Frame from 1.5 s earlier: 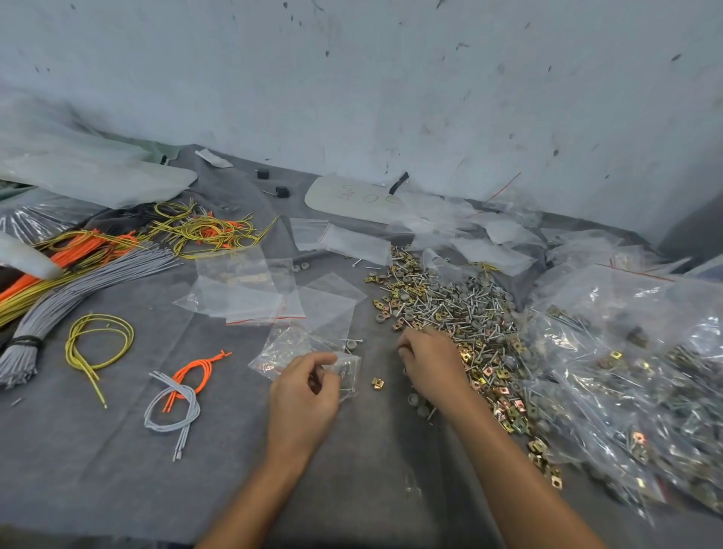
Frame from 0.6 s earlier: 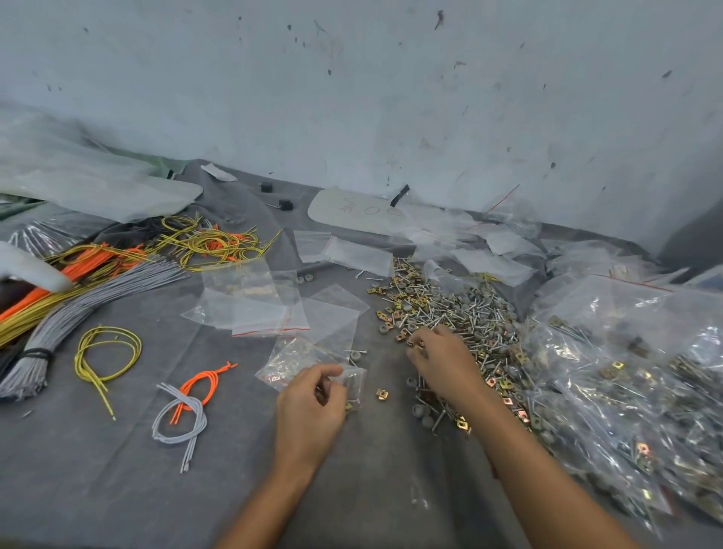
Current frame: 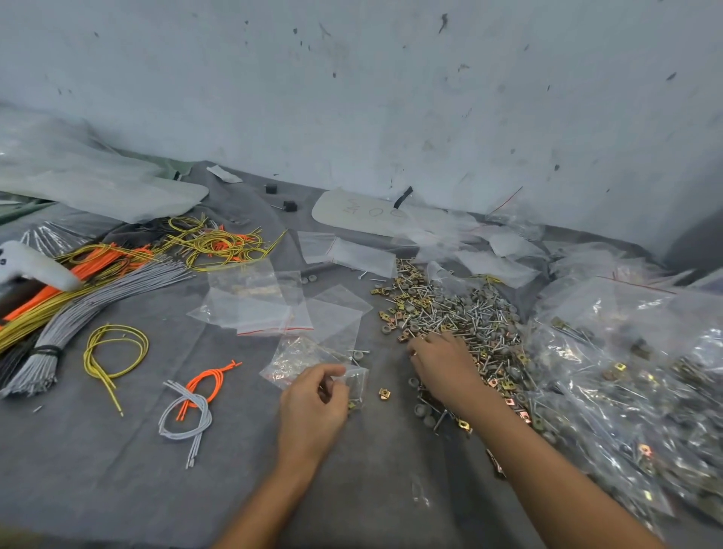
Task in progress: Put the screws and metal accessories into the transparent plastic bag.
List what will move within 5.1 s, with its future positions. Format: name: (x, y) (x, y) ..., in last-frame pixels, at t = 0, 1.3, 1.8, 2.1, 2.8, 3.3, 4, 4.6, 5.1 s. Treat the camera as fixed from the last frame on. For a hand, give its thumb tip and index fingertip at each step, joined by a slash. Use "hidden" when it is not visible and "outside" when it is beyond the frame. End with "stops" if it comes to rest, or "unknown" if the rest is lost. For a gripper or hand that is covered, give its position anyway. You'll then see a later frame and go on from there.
left hand: (337, 382)/(345, 370) (335, 388)/(348, 373) (337, 387)/(348, 374) (338, 387)/(348, 375) (335, 386)/(347, 372) (334, 385)/(347, 372) (318, 360)/(327, 349) (326, 373)/(341, 353) (335, 386)/(344, 368)
right hand: (416, 352)/(412, 348) (349, 401)/(348, 387) (408, 368)/(401, 364) (438, 367)/(427, 365) (368, 397)/(364, 392) (446, 378)/(424, 377) (387, 384)/(384, 385) (350, 385)/(339, 376) (439, 372)/(415, 369)

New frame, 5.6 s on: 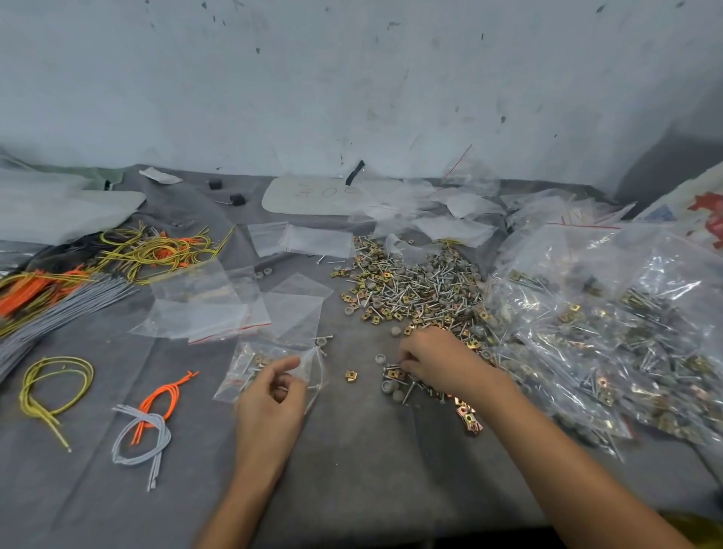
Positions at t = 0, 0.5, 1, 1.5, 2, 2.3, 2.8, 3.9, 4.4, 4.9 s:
right hand: (404, 360)/(402, 362) (405, 373)/(410, 363) (316, 379)/(322, 365) (327, 380)/(319, 370) (389, 395)/(383, 383) (393, 368)/(391, 363) (421, 337)/(409, 334) (436, 353)/(424, 334) (408, 338)/(403, 338) (315, 338)/(317, 344)

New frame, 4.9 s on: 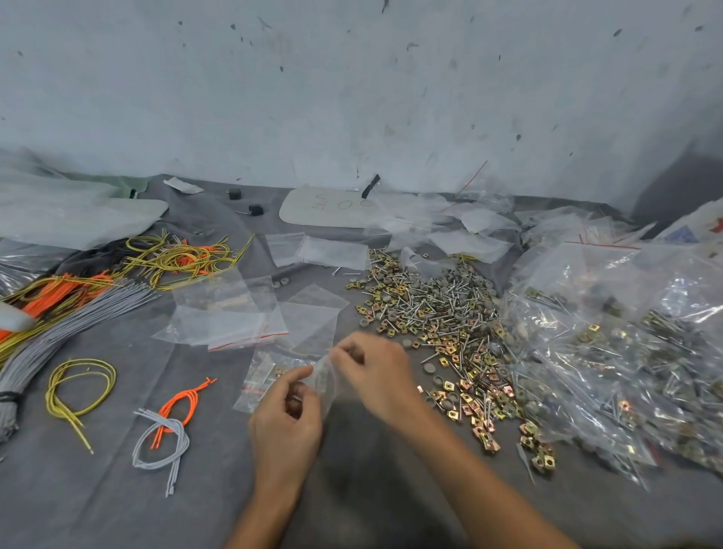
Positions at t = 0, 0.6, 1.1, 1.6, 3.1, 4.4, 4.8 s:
small clear zip bag with red seal: (285, 376) (285, 378) (284, 377) (286, 377) (358, 347) (369, 377) (351, 357)
left hand: (305, 388)/(314, 369) (304, 387)/(313, 368) (301, 388)/(309, 368) (299, 388)/(308, 368) (339, 316)/(339, 312) (365, 295)/(374, 303) (337, 297)/(335, 298)
right hand: (333, 349)/(335, 355) (352, 346)/(358, 355) (340, 362)/(336, 365) (346, 354)/(348, 356) (419, 272)/(403, 297) (372, 304)/(379, 307) (389, 305)/(395, 316)

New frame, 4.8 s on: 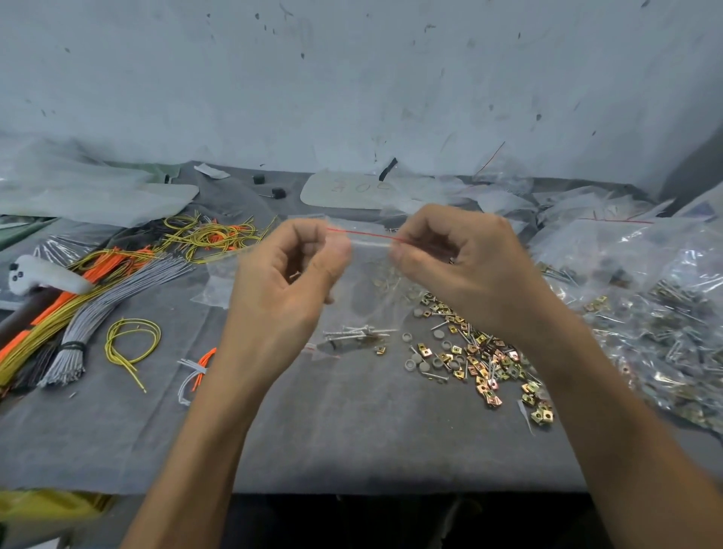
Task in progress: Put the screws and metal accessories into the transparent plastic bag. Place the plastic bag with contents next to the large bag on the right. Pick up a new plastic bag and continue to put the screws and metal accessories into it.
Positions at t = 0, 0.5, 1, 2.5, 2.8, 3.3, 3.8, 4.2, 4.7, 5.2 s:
small clear zip bag with red seal: (361, 294) (365, 315) (389, 343) (414, 362) (555, 291) hidden hidden hidden hidden hidden
small clear zip bag with red seal: (320, 301) (320, 301) (320, 301) (320, 301) (320, 301) (320, 307) (317, 318) (315, 326) (311, 334) (310, 336)
left hand: (350, 241)/(348, 244) (347, 265)/(352, 271) (404, 304)/(403, 292) (404, 316)/(399, 325) (396, 338)/(401, 322) (317, 334)/(321, 320) (326, 358)/(325, 345) (329, 377)/(333, 370) (303, 365)/(320, 344) (330, 356)/(342, 342)
right hand: (394, 253)/(399, 261) (414, 272)/(415, 276) (401, 306)/(398, 304) (435, 386)/(430, 384) (592, 287)/(578, 299) (632, 298)/(645, 298) (370, 387)/(366, 377) (346, 387)/(333, 367) (350, 376)/(341, 363) (405, 358)/(398, 349)

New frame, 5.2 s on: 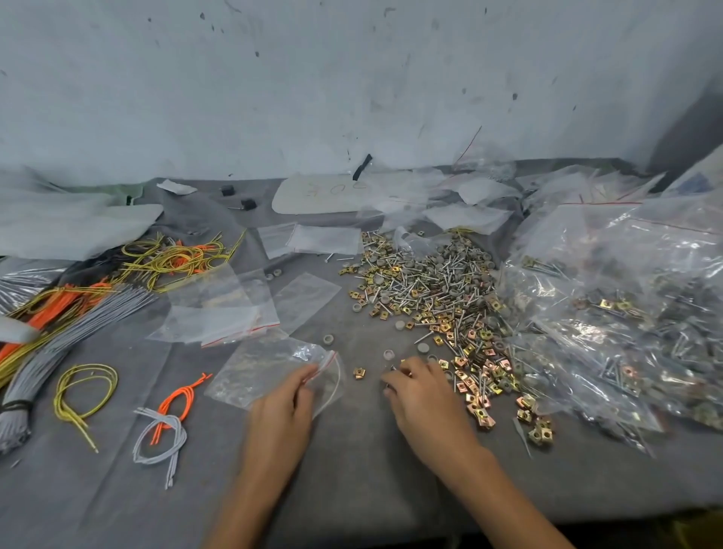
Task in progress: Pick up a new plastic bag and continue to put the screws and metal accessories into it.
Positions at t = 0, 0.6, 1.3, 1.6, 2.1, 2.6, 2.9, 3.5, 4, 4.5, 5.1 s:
small clear zip bag with red seal: (275, 371) (273, 372) (271, 369) (272, 371) (272, 370) (265, 372) (259, 375) stops
left hand: (303, 388)/(317, 368) (306, 387)/(317, 368) (302, 391)/(319, 365) (308, 386)/(319, 363) (306, 390)/(315, 362) stops
right hand: (386, 381)/(379, 370) (380, 382)/(369, 378) (318, 390)/(311, 367) (370, 376)/(368, 369) (325, 391)/(331, 389) (333, 339)/(330, 336) (320, 375)/(327, 367) (362, 355)/(352, 341) (342, 368)/(344, 367) (412, 337)/(410, 339) (314, 394)/(320, 390)

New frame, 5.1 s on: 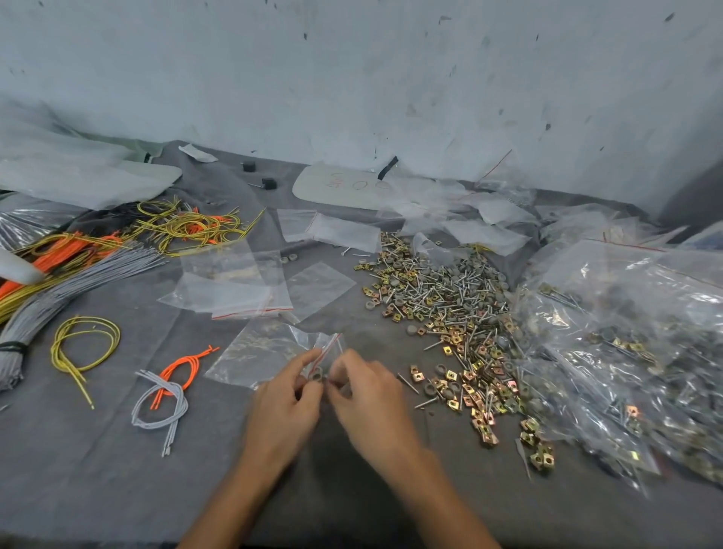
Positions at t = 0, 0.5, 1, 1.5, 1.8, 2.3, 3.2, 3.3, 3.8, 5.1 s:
right hand: (324, 385)/(331, 383) (361, 370)/(365, 374) (350, 370)/(341, 358) (343, 372)/(342, 359) (336, 377)/(335, 358) (334, 375)/(339, 363) (414, 366)/(413, 368) (411, 366)/(410, 368) (415, 353)/(417, 356) (392, 315)/(387, 311)

